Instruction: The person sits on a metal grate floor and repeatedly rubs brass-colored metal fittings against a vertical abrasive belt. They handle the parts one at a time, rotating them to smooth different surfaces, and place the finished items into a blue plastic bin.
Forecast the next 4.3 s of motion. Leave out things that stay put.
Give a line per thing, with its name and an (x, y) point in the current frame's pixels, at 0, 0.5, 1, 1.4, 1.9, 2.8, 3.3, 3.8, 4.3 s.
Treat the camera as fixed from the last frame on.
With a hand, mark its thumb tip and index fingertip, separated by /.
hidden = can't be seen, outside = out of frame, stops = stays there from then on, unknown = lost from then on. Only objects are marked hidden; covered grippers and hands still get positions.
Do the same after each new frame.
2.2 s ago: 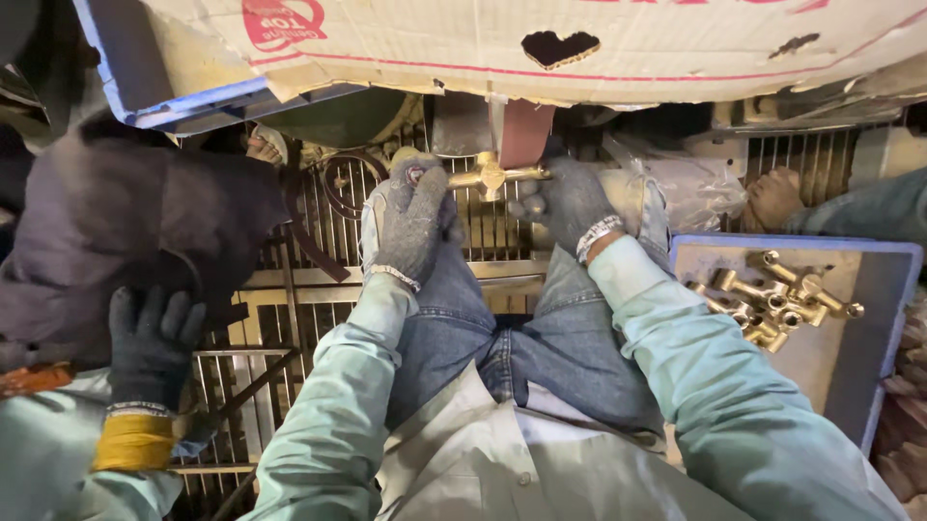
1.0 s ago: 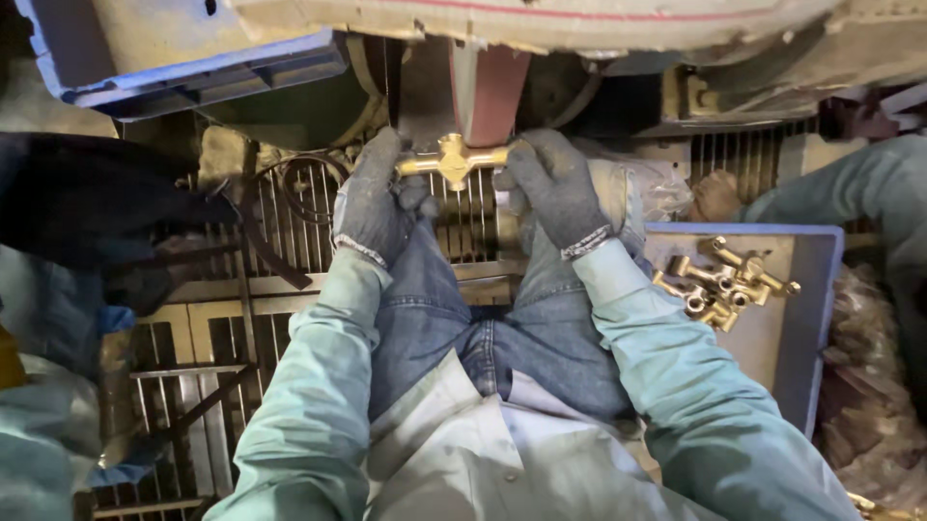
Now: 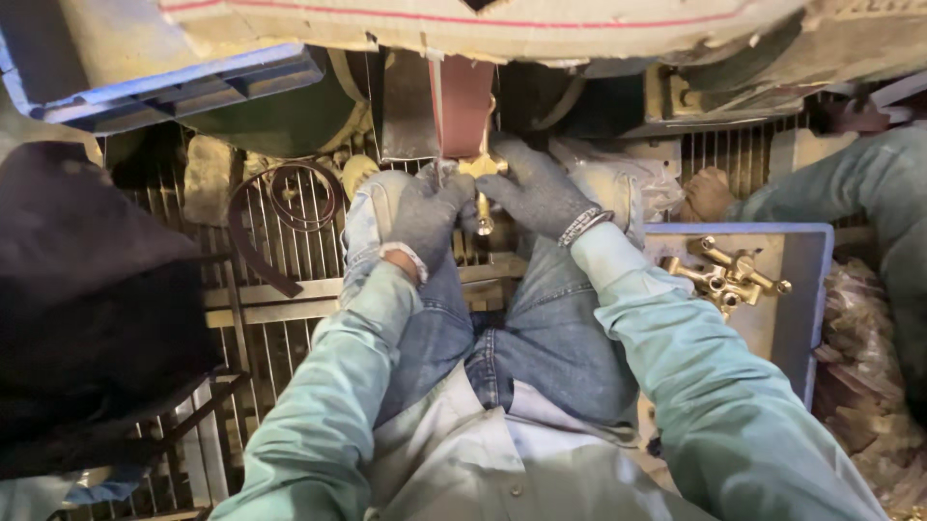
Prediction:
brass cross-shaped fitting: (482, 168) (483, 178) (492, 177) (525, 279) (483, 189) (456, 168) (470, 170) (468, 177) (461, 171)
left hand: (470, 181)/(470, 182) (474, 177)/(470, 173) (476, 179)/(478, 199) (423, 231)/(440, 228) (420, 164)/(434, 190) (397, 140)/(403, 162) (412, 146)/(422, 160) (406, 151)/(421, 169) (399, 146)/(410, 166)
right hand: (484, 183)/(481, 161) (498, 170)/(492, 173) (501, 196)/(497, 167) (552, 269)/(516, 252) (525, 172)/(520, 182) (496, 156)/(496, 172) (507, 156)/(509, 166) (505, 165)/(508, 183) (501, 170)/(496, 178)

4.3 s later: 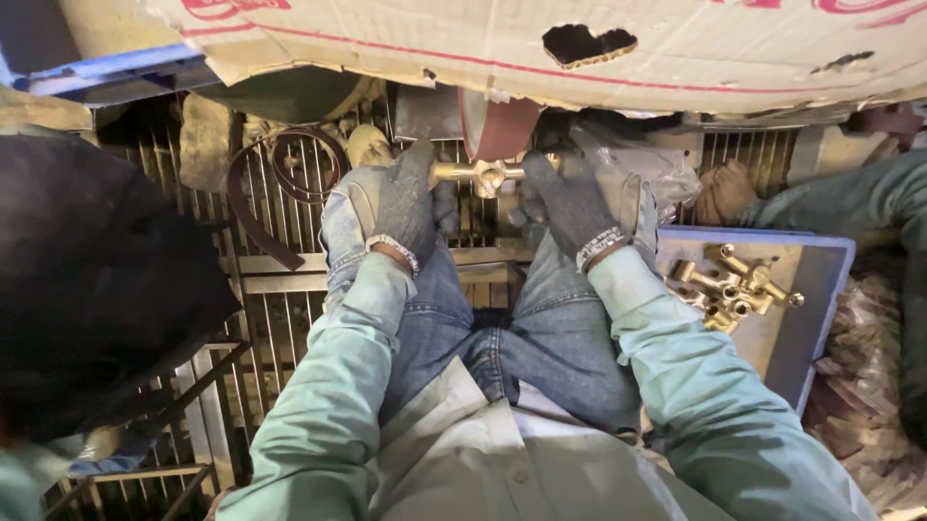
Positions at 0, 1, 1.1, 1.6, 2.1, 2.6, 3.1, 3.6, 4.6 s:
brass cross-shaped fitting: (488, 175) (481, 185) (479, 203) (324, 170) hidden hidden hidden hidden hidden
left hand: (426, 146)/(436, 167) (419, 152)/(432, 160) (415, 160)/(432, 163) (243, 127)/(250, 121) (401, 252)/(419, 210) (458, 244)/(473, 237) (466, 246)/(498, 241) (492, 239)/(505, 235) (473, 214)/(485, 207)
right hand: (529, 176)/(523, 182) (520, 195)/(521, 197) (515, 227)/(518, 214) (486, 309)/(490, 282) (510, 329)/(454, 319) (468, 374)/(453, 310) (503, 396)/(512, 295) (726, 321)/(745, 288) (790, 343)/(739, 303)

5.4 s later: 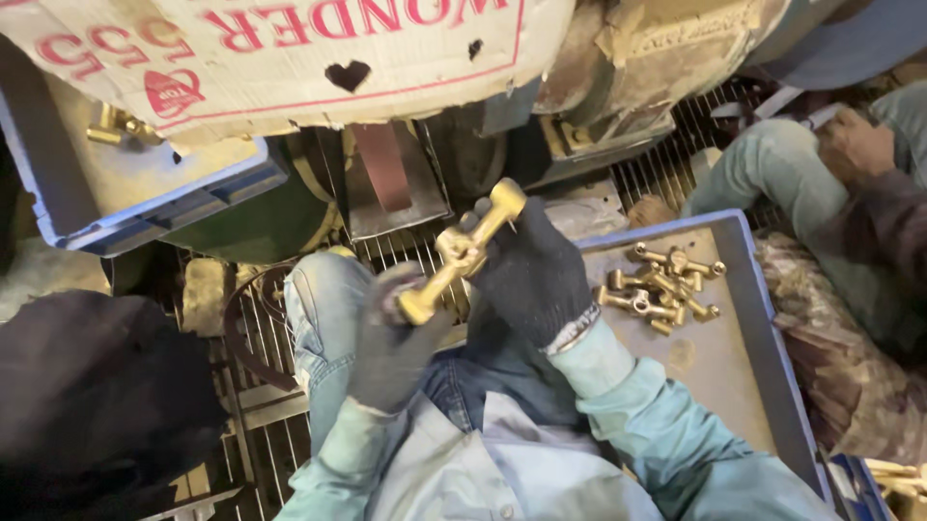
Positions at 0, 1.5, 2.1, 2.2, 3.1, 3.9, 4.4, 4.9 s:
brass cross-shaped fitting: (462, 252) (427, 221) (447, 228) (452, 221) (406, 219) (397, 230) (423, 225) (428, 225)
left hand: (445, 315)/(416, 268) (366, 220)/(388, 230) (433, 233)/(440, 235) (432, 227)/(444, 230) (361, 221)/(370, 224) (389, 222)/(370, 225) (367, 217)/(387, 231) (391, 222)/(398, 224)
right hand: (538, 202)/(504, 185) (462, 202)/(460, 208) (436, 212)/(451, 204) (428, 210)/(444, 203) (455, 200)/(445, 204) (414, 222)/(399, 229) (468, 210)/(465, 211) (463, 209)/(467, 219)

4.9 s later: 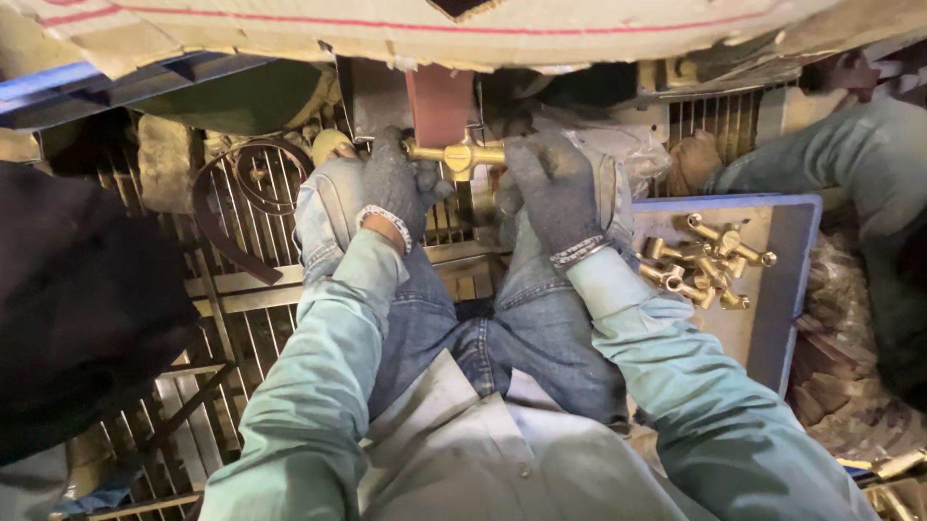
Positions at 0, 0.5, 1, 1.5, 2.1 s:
brass cross-shaped fitting: (461, 156) (464, 151) (466, 151) (468, 151) (448, 183)
left hand: (411, 137)/(419, 141) (386, 138)/(406, 147) (424, 199)/(416, 189) (383, 156)/(385, 127) (388, 192)/(386, 163)
right hand: (514, 152)/(514, 163) (521, 132)/(512, 148) (517, 140)/(509, 143) (521, 154)/(516, 149) (523, 140)/(496, 145)

